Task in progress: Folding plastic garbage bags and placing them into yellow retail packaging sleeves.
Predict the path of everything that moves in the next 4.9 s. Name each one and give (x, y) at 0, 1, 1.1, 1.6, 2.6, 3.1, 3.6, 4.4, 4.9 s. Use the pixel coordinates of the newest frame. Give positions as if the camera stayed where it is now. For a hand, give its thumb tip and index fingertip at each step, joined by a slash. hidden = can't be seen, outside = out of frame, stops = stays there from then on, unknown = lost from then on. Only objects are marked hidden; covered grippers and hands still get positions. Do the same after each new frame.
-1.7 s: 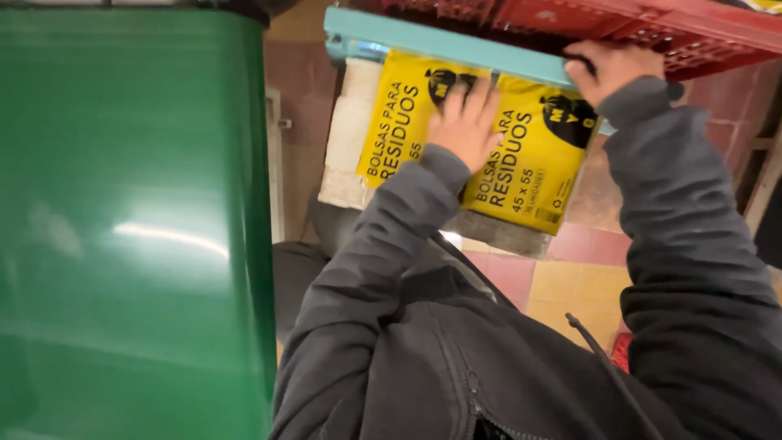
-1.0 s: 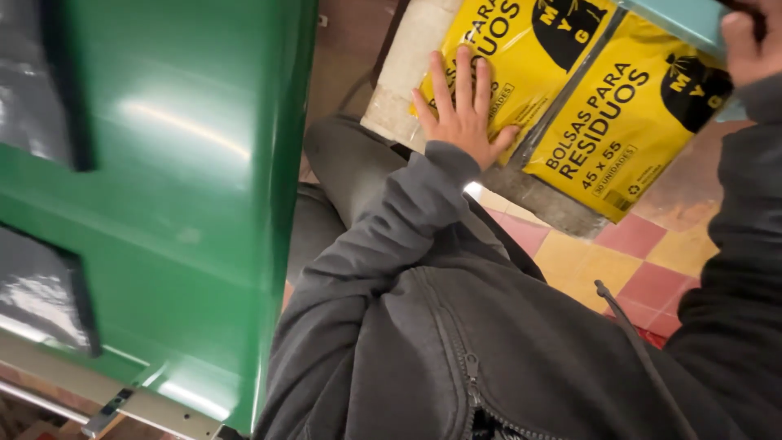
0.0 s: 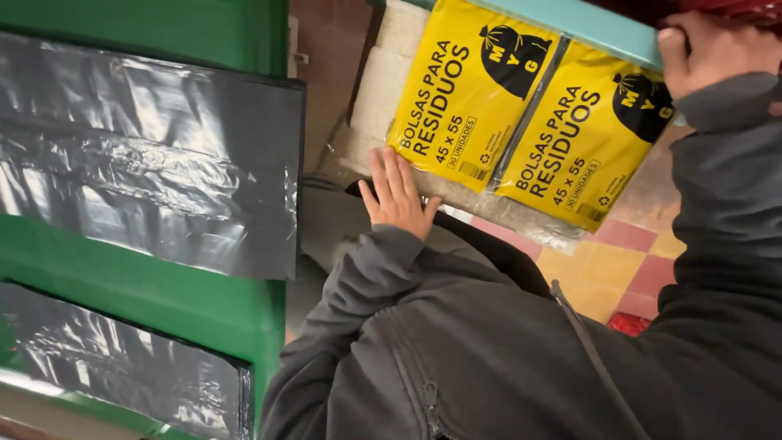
yellow garbage bag pack: (474, 93) (474, 93) (474, 93) (475, 89) (428, 113) outside hidden hidden hidden
yellow garbage bag pack: (589, 134) (591, 123) (583, 121) (559, 125) (483, 123) outside outside hidden hidden
teal heat sealer lever: (586, 24) (604, 9) (572, 6) (560, 62) stops
stack of black garbage bags: (141, 159) (141, 159) (141, 159) (141, 159) (141, 159) (141, 159) (135, 164) (199, 156) (181, 149)
left hand: (441, 200)/(398, 154) (559, 211)/(563, 130) (544, 194)/(539, 131) (450, 91)/(424, 74) (438, 120)/(432, 104) (344, 191)/(253, 129) (277, 236)/(267, 220) (173, 224)/(179, 223) (151, 227)/(162, 232)
right hand: (681, 45)/(682, 32) (683, 34)/(679, 31) (679, 21)/(673, 23) (600, 96)/(635, 65) (503, 124)/(521, 107) outside outside (165, 78)/(155, 27) (87, 53)/(90, 33)

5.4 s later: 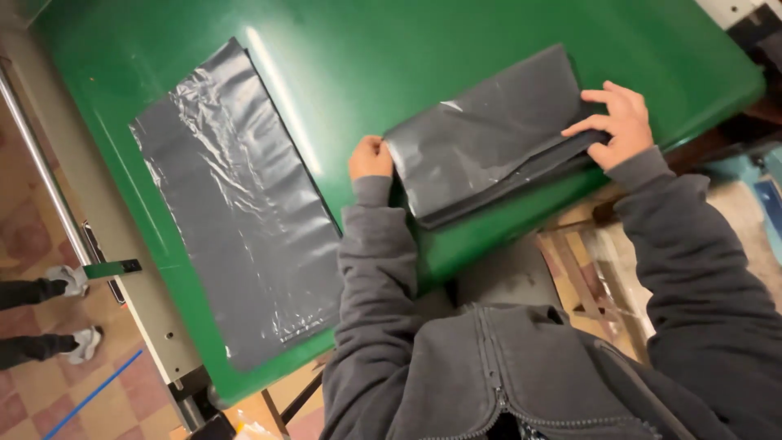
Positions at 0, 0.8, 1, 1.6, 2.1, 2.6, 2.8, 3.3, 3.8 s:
stack of black garbage bags: (489, 137) (504, 156) (503, 160) (527, 166) (520, 176) stops
stack of black garbage bags: (238, 205) (238, 205) (238, 205) (238, 205) (275, 191) (310, 170) (325, 152) (344, 156) (337, 189)
left hand: (381, 142)/(378, 142) (446, 233)/(444, 218) (479, 223)/(480, 217) (482, 171)/(454, 146) (366, 290)/(330, 248) (282, 295)/(278, 284) (247, 195)/(241, 188) (247, 192)/(246, 191) (242, 196)/(237, 193)
right hand: (599, 139)/(577, 129) (496, 223)/(493, 179) (509, 228)/(492, 215) (555, 202)/(583, 187) (377, 275)/(345, 220) (419, 232)/(413, 225) (382, 139)/(384, 127) (343, 88)/(343, 51) (354, 176)/(333, 174)

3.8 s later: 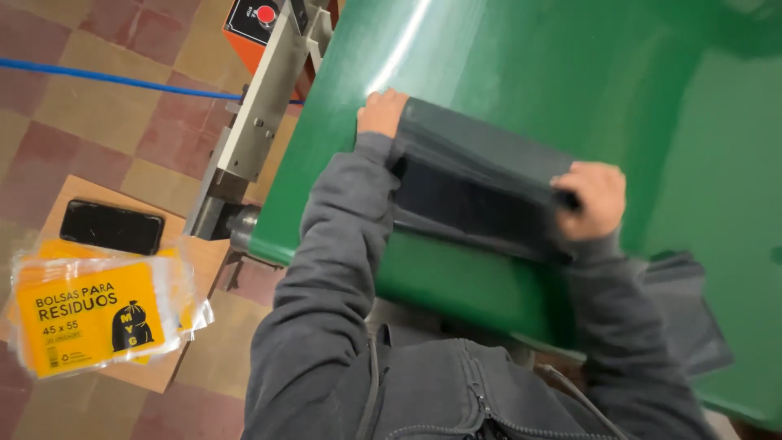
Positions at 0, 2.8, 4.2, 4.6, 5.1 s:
stack of black garbage bags: (483, 177) (560, 239) (480, 268) (509, 271) (561, 249)
yellow packaging sleeve: (92, 318) (146, 259) (469, 176) (504, 213) (503, 243)
left hand: (407, 112)/(405, 105) (192, 234)/(199, 234) (503, 206)/(507, 201) (531, 255)/(543, 245) (538, 237)/(551, 225)
right hand: (564, 194)/(559, 179) (571, 248)/(568, 235) (497, 259)/(503, 227) (528, 262)/(539, 245) (585, 269)/(594, 261)

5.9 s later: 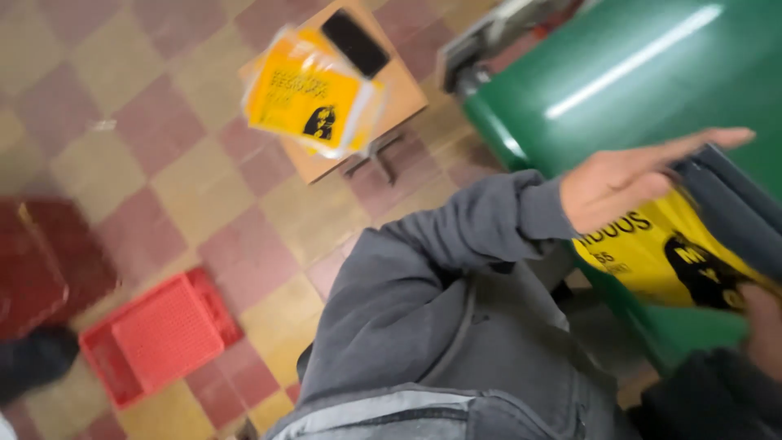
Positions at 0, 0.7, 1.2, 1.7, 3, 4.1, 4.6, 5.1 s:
stack of black garbage bags: hidden hidden hidden outside (691, 220) outside outside outside
yellow packaging sleeve: (666, 251) (659, 112) outside (713, 41) stops
yellow packaging sleeve: (305, 100) (300, 119) (304, 154) (545, 39) (781, 92) outside outside outside
left hand: (648, 179)/(695, 132) (351, 145)/(339, 140) (313, 143)/(312, 147) (596, 95)/(598, 86) (718, 174)/(743, 151) outside outside outside
right hand: (698, 256)/(717, 232) (725, 241)/(723, 239) (711, 278)/(713, 281) (769, 225)/outside (686, 255)/(709, 237) outside outside outside

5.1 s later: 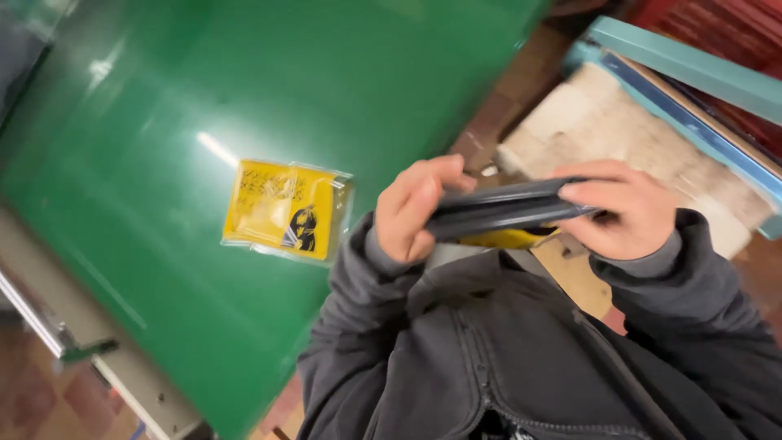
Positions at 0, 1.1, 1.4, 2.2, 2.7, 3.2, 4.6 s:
teal heat sealer lever: (703, 76) (703, 76) (703, 76) (703, 76) (703, 76) (703, 76) (754, 84)
yellow packaging sleeve: (285, 210) (285, 210) (285, 210) (231, 236) (321, 173) (698, 198) (721, 183)
yellow packaging sleeve: (501, 237) (589, 141) (595, 123) stops
left hand: (427, 223)/(443, 173) (572, 69)/(560, 76) (581, 46)/(564, 52) (293, 183)/(293, 172) (333, 172)/(337, 167) (593, 168)/(592, 162) (701, 229)/(749, 170)
right hand: (558, 212)/(582, 173) (671, 114)/(701, 102) (679, 89)/(706, 89) unknown

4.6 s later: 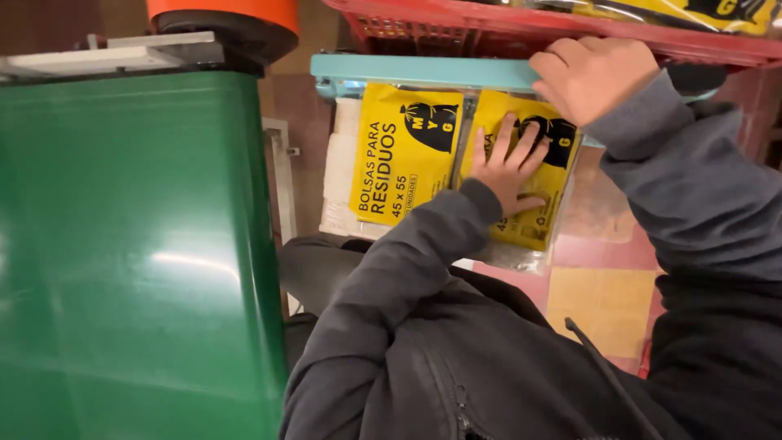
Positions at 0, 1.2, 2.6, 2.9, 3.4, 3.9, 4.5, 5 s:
teal heat sealer lever: (507, 73) (472, 78) (492, 82) (496, 81) (472, 83) (475, 71) (481, 99) (481, 99)
yellow packaging sleeve: (523, 171) (512, 168) (512, 168) (512, 168) (512, 168) (512, 168) (525, 162) (510, 185)
yellow packaging sleeve: (409, 153) (411, 152) (415, 147) (417, 146) (418, 146) (424, 135) (436, 156) (416, 183)
left hand: (541, 202)/(545, 141) (459, 165)/(430, 113) (440, 265)/(417, 212) (438, 265)/(416, 216) (407, 174)/(373, 149) (407, 138)/(364, 116) (412, 162)/(401, 150) (401, 187)/(391, 173)
right hand: (539, 85)/(546, 58) (537, 78)/(543, 66) (554, 80)/(554, 78) (554, 77)/(555, 75) (541, 79)/(547, 77) (539, 70)/(547, 66) (536, 165)/(573, 134) (533, 189)/(527, 171)

